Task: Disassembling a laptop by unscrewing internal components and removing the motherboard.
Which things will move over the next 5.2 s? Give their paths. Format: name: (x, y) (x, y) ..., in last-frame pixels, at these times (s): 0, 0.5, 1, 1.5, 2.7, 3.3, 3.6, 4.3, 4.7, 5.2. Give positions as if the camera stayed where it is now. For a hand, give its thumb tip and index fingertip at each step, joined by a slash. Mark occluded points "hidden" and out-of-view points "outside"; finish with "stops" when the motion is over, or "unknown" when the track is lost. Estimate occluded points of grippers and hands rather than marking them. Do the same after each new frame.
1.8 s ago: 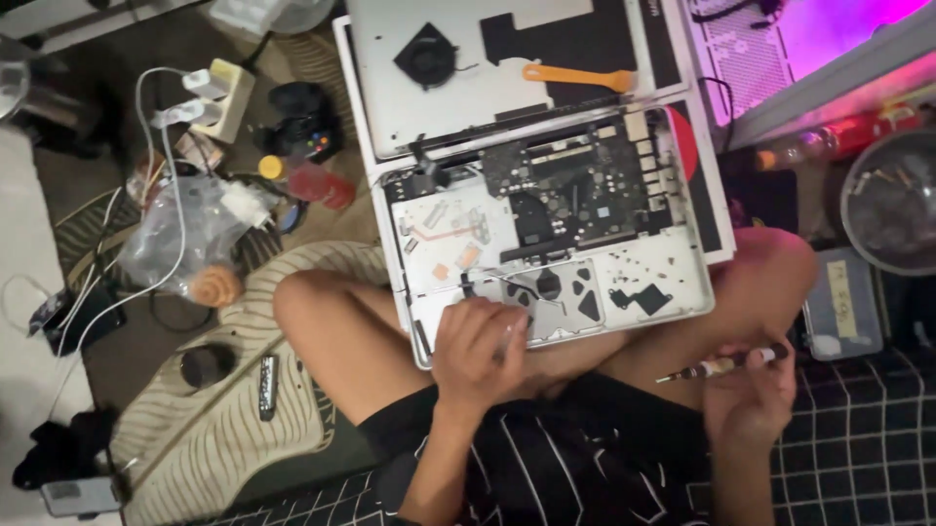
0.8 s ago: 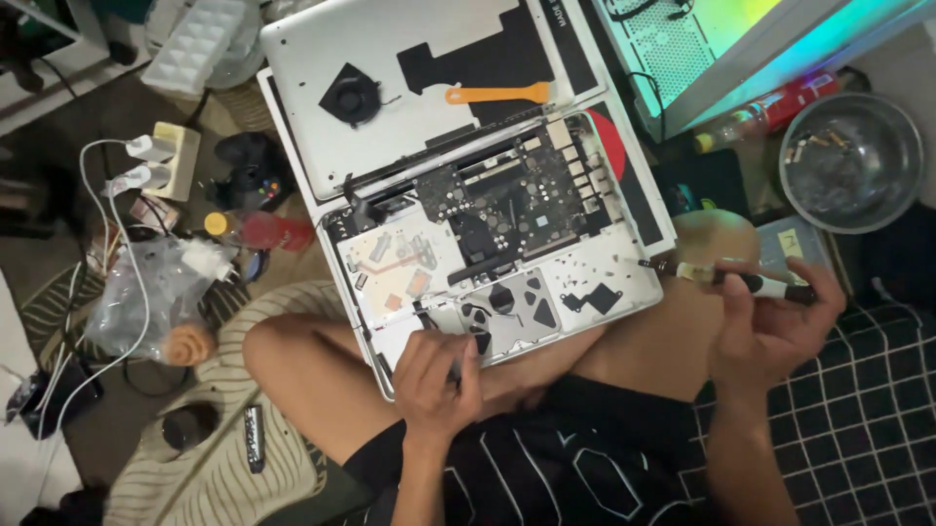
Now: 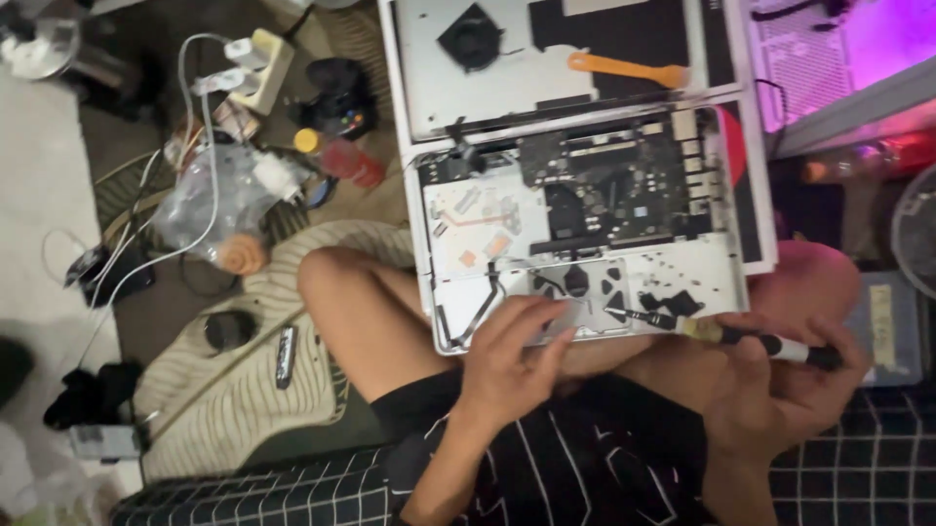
black and white precision screwdriver: (728, 336) (684, 351) (716, 430) (715, 432) (724, 417) (736, 421) (743, 425) (739, 416) (809, 293) (671, 186)
left hand: (559, 334)/(557, 312) (562, 335)/(563, 317) (585, 334)/(596, 326) (594, 336)/(605, 328) (601, 324)/(611, 323) (614, 345)/(625, 341) (619, 352)/(627, 343) (614, 354)/(629, 331) (583, 256)/(570, 227) (575, 217)/(570, 198)
right hand: (731, 343)/(798, 319) (706, 359)/(769, 337) (728, 475)/(738, 418) (812, 480)/(727, 434) (719, 437)/(804, 447) (753, 437)/(835, 447) (763, 439)/(844, 453) (770, 438)/(838, 438) (815, 297)/outside (664, 195)/(738, 151)

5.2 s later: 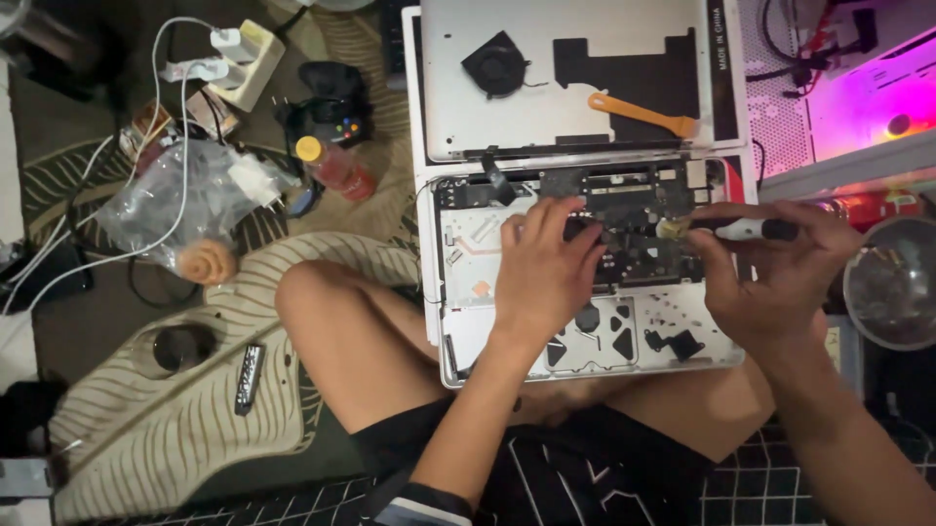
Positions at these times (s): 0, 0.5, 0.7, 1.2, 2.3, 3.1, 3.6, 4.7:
black and white precision screwdriver: (709, 229) (691, 224) (687, 223) (671, 220) (666, 222) (656, 204) (659, 212) (658, 201)
left hand: (599, 246)/(595, 227) (596, 243)/(590, 224) (595, 245)/(590, 224) (599, 244)/(593, 227) (608, 244)/(574, 191) stops
right hand: (696, 236)/(788, 207) (683, 231)/(757, 207) (678, 230)/(754, 200) (661, 226)/(669, 206) (644, 225)/(688, 189) (654, 213)/(692, 166) (654, 215)/(707, 176) (645, 205)/(704, 150)

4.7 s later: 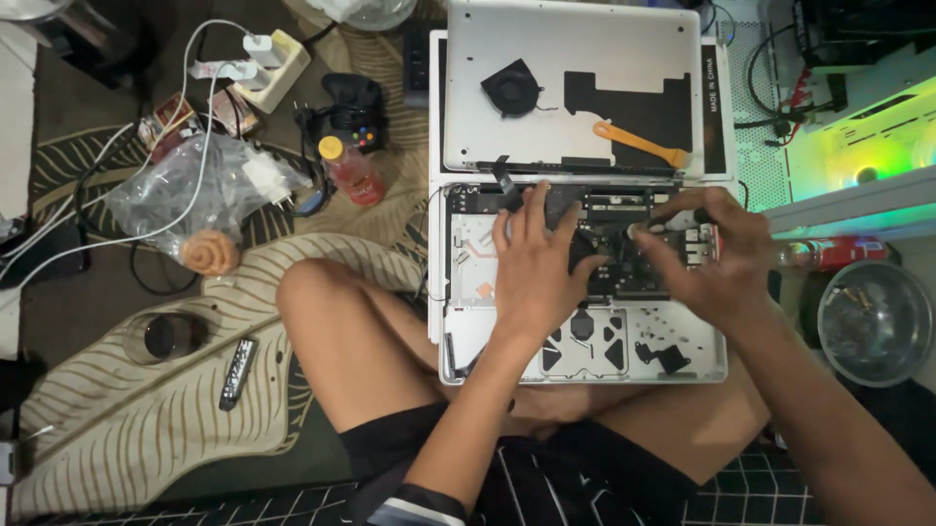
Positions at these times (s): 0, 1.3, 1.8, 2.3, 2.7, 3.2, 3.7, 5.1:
left hand: (598, 259)/(574, 207) (606, 259)/(576, 208) (606, 260)/(579, 210) (607, 262)/(575, 210) (603, 260)/(574, 208) (594, 238)/(573, 202) (587, 248)/(578, 208) (579, 253)/(573, 203)
right hand: (644, 229)/(703, 180) (646, 230)/(694, 186) (645, 240)/(687, 194) (638, 234)/(676, 183) (629, 231)/(668, 181) (644, 245)/(676, 205) (643, 240)/(658, 219) (647, 230)/(702, 170)

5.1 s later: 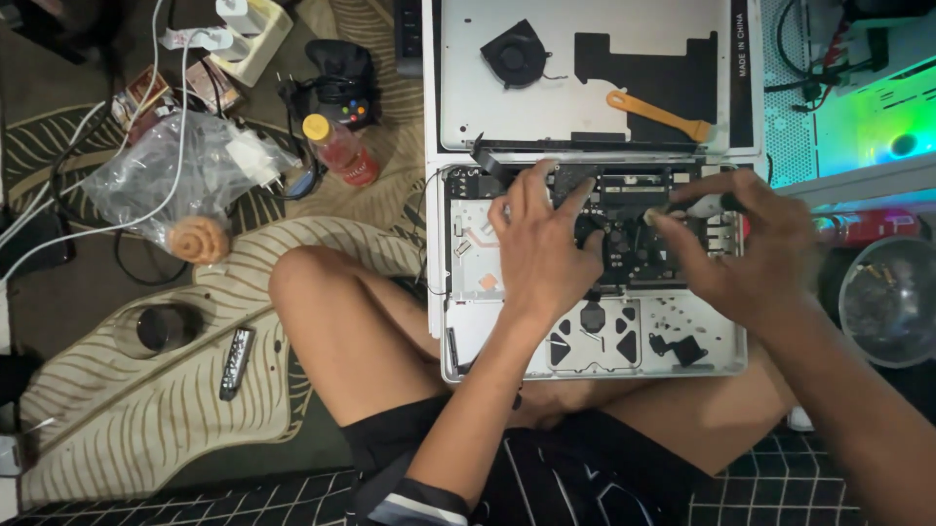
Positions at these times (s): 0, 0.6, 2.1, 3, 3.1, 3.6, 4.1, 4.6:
black and white precision screwdriver: (680, 212) (675, 210) (677, 208) (790, 392) (794, 386) (793, 383) (782, 399) (771, 404)
left hand: (593, 236)/(587, 181) (590, 234)/(587, 183) (589, 237)/(583, 188) (604, 345)/(610, 318) (600, 345)/(603, 320) (604, 355)/(609, 327) (708, 381)/(715, 344) (682, 380)/(688, 363)
right hand: (670, 213)/(744, 148) (657, 211)/(688, 198) (638, 219)/(705, 178) (801, 396)/(867, 401) (797, 387)/(872, 397) (793, 387)/(873, 398) (796, 405)/(860, 396) (787, 406)/(847, 393)

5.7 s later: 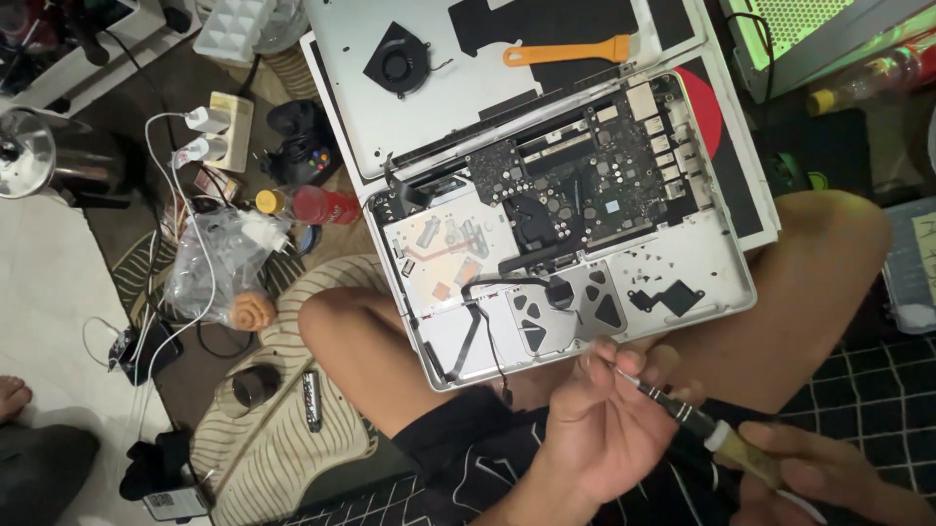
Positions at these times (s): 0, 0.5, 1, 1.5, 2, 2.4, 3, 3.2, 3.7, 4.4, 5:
black and white precision screwdriver: (739, 450) (744, 463) (744, 460) (744, 461) (761, 440) (757, 390) (749, 377) (751, 377) (796, 329) (663, 199) (645, 194)
left hand: (593, 360)/(598, 358) (597, 379)/(602, 364) (593, 385)/(596, 375) (598, 384)/(594, 375) (610, 386)/(610, 374) (607, 375)/(599, 352) (612, 376)/(597, 350) (615, 376)/(601, 350) (551, 315)/(543, 270) (572, 234)/(559, 202) (574, 233)/(561, 201)
right hand: (798, 476)/(756, 434) (810, 487)/(760, 446) (814, 479)/(766, 443) (794, 466)/(747, 464) (807, 424)/(743, 440) (774, 415)/(873, 383) (776, 389)/(848, 359) (778, 387)/(849, 358) (830, 343)/(866, 327) (654, 207)/(733, 167) (629, 212)/(662, 157)

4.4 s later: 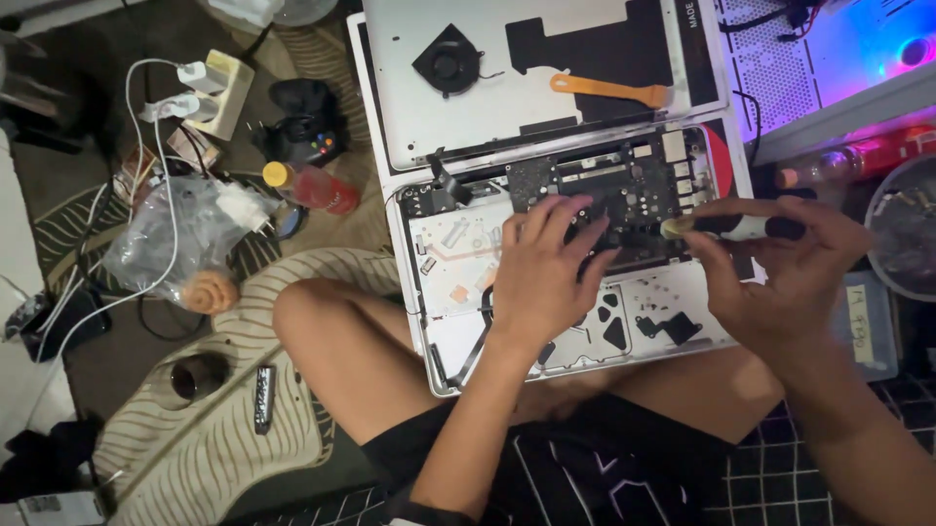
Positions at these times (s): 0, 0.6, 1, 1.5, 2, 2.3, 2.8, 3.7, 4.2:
black and white precision screwdriver: (714, 228) (695, 222) (734, 226) (740, 233) (740, 242) (732, 250) (734, 249) (749, 234) (721, 223)
left hand: (612, 251)/(601, 220) (615, 251)/(603, 220) (619, 252)/(608, 226) (616, 253)/(616, 244) (613, 253)/(615, 243) (613, 251)/(613, 247) (615, 252)/(615, 247) (619, 253)/(611, 225) (617, 250)/(610, 225)
right hand: (695, 235)/(794, 207) (674, 236)/(720, 191) (719, 236)/(824, 197) (737, 239)/(841, 202) (737, 246)/(848, 211) (715, 256)/(824, 223) (709, 264)/(808, 209) (735, 241)/(848, 191) (703, 228)/(796, 181)

